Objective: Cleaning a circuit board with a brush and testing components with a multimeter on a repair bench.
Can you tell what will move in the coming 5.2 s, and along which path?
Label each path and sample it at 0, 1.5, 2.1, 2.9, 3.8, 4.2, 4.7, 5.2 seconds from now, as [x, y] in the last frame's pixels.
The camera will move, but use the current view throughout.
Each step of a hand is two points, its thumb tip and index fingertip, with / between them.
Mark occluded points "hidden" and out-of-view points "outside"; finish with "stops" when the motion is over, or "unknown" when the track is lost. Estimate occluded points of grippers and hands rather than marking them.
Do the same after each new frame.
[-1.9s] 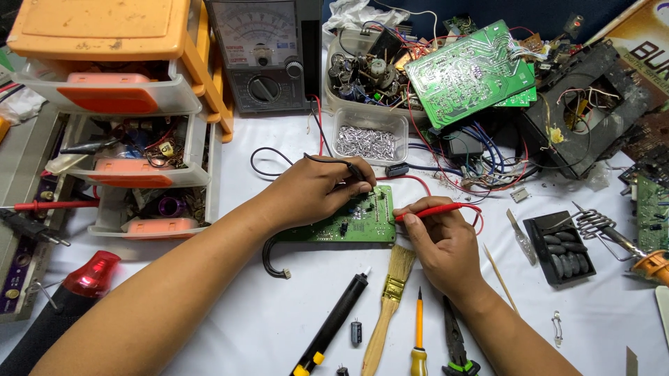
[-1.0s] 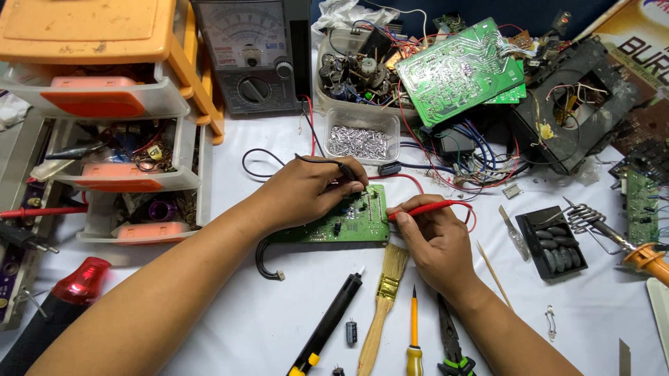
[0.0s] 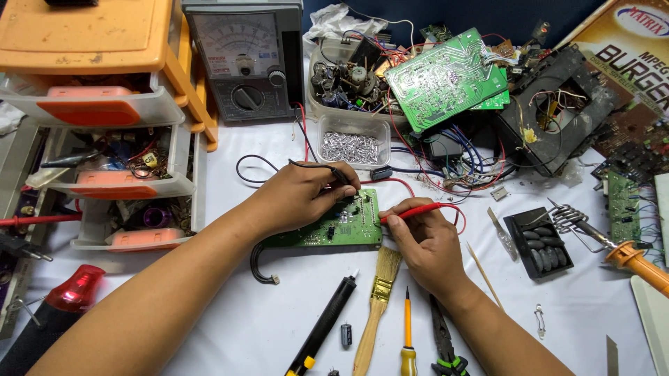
black multimeter probe: [341, 178] [329, 163] stops
left hand: [350, 191]/[356, 189] [338, 179]/[341, 171] stops

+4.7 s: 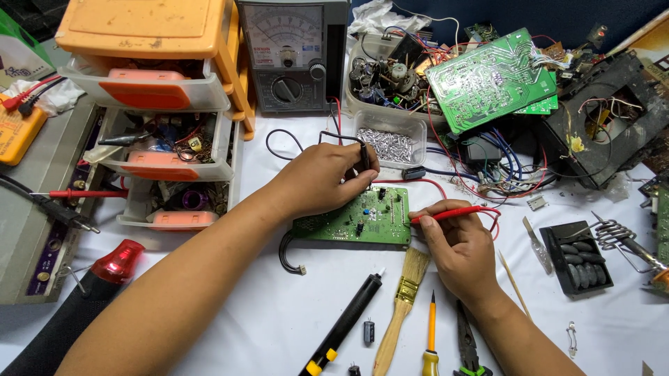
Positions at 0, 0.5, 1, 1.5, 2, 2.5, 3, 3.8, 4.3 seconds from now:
red multimeter probe: [448, 214] [449, 214] [448, 214] [448, 214] [448, 214] [453, 211] [451, 195] [448, 203] [447, 202]
right hand: [429, 221]/[430, 214] [429, 220]/[430, 214] [430, 222]/[431, 214] [431, 221]/[432, 215] [430, 221]/[432, 214] [434, 213]/[435, 207] [433, 199]/[434, 192] [426, 205]/[428, 199] [427, 206]/[427, 199]

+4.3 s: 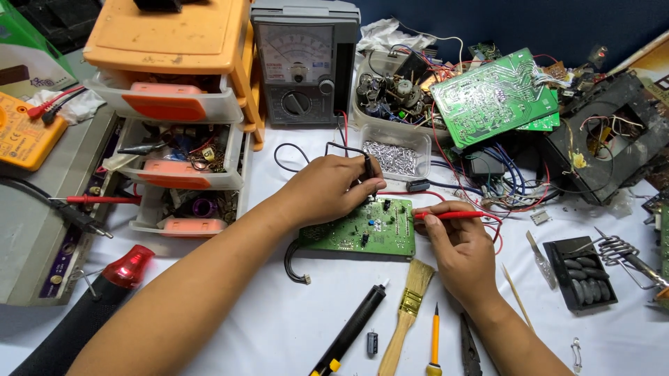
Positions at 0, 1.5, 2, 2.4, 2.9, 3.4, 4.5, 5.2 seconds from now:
left hand: [381, 181]/[375, 185] [380, 180]/[378, 181] [382, 181]/[376, 183] [381, 181]/[377, 181] [381, 181]/[377, 182] [381, 183]/[366, 188] stops

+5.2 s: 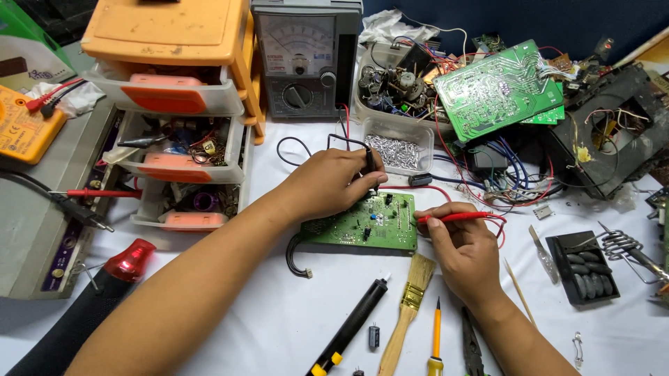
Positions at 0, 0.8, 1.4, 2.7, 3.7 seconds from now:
red multimeter probe: [455, 217] [456, 217] [455, 216] [444, 224] [442, 225]
right hand: [431, 219]/[432, 214] [431, 219]/[433, 214] [431, 221]/[432, 215] [419, 229]/[420, 221] [419, 229]/[422, 220]

